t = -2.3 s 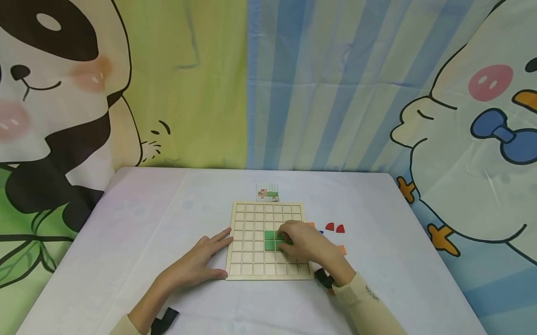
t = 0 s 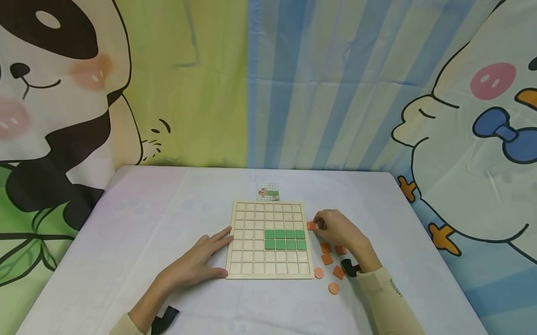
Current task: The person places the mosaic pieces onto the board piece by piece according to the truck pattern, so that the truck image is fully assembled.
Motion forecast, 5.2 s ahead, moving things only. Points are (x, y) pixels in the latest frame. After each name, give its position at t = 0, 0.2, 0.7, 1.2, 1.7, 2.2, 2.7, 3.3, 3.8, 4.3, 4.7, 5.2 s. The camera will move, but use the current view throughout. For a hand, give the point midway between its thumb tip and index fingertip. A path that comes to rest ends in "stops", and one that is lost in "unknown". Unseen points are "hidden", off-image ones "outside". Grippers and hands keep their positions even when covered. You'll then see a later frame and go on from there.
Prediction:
orange square tile: (312, 226) (312, 225) (312, 224) (303, 227) (291, 235) (281, 240) (275, 243) (269, 244) (264, 243) (260, 244) stops
right hand: (312, 229) (312, 229) (312, 228) (304, 231) (293, 240) (284, 245) (277, 248) (271, 248) (266, 248) stops

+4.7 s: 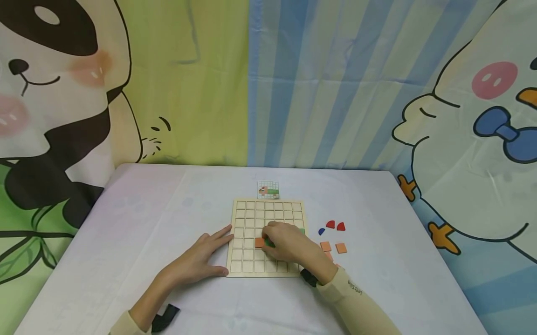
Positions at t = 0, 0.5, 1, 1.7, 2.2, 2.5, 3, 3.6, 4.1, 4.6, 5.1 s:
orange square tile: (341, 248) (341, 248) (341, 248) (341, 248) (341, 248) (342, 248) (342, 247) (342, 247) (341, 246) (331, 243) (319, 237)
right hand: (262, 246) (264, 247) (287, 245) (332, 251) (342, 252) (343, 251) (342, 251) (342, 250) (342, 249) (334, 247) (322, 242)

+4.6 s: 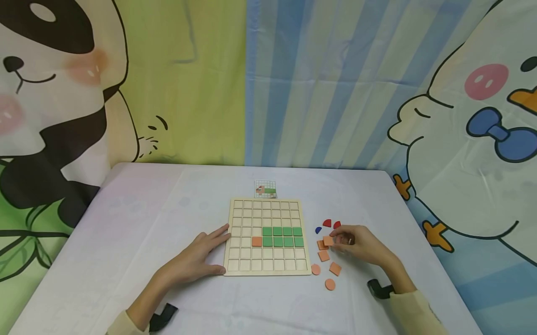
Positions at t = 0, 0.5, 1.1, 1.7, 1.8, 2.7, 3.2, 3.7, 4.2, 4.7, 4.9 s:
orange square tile: (328, 241) (316, 236) (296, 234) (278, 236) (276, 236) (257, 239) (251, 240) (247, 241) stops
right hand: (330, 245) (319, 240) (300, 238) (279, 240) (277, 240) (258, 243) (252, 243) (248, 244) (247, 245) (247, 244) (252, 241)

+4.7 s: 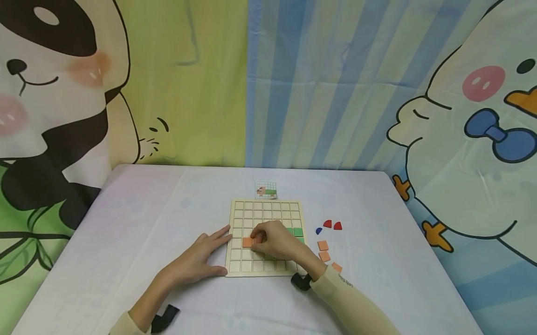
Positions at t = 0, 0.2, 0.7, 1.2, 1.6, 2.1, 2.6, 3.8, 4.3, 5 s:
orange square tile: (323, 245) (323, 245) (323, 245) (323, 245) (323, 245) (323, 245) (324, 245) (323, 245) (318, 241) (304, 237)
right hand: (249, 245) (254, 242) (282, 235) (313, 238) (324, 247) (325, 249) (325, 249) (325, 249) (320, 246) (305, 241)

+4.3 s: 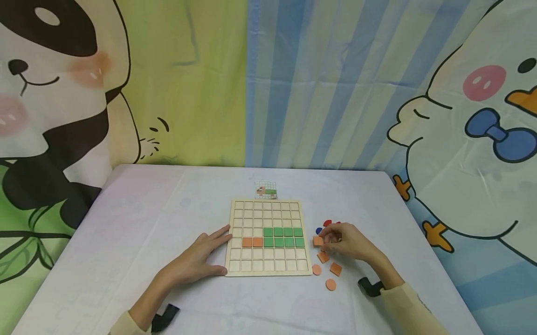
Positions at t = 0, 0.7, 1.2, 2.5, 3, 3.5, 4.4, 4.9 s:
orange square tile: (318, 241) (303, 237) (289, 235) (260, 239) (249, 240) (240, 242) stops
right hand: (320, 245) (305, 241) (291, 240) (260, 243) (250, 244) (241, 246) stops

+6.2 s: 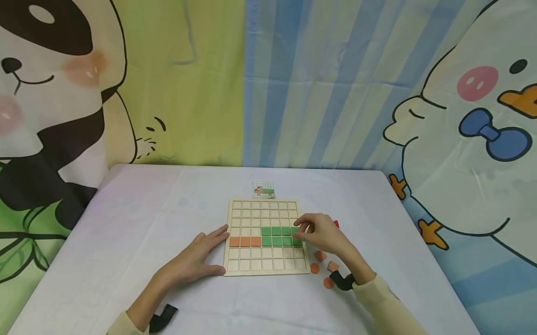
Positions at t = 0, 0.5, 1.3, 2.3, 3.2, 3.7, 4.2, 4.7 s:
orange square tile: (321, 255) (321, 255) (321, 255) (321, 255) (312, 244) (302, 235) (288, 228) (280, 223)
right hand: (292, 233) (310, 245) (322, 258) (322, 258) (315, 248) (302, 241) (290, 233) (281, 228)

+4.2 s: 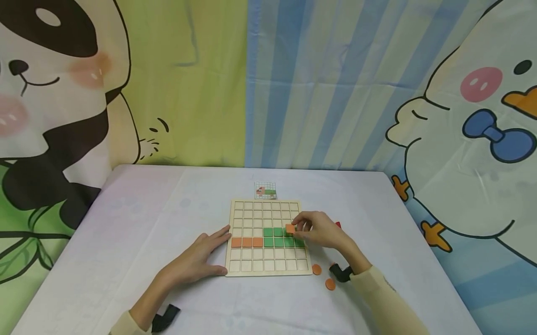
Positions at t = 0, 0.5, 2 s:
orange square tile: (290, 229) (282, 224) (263, 221)
right hand: (292, 233) (283, 228) (262, 224)

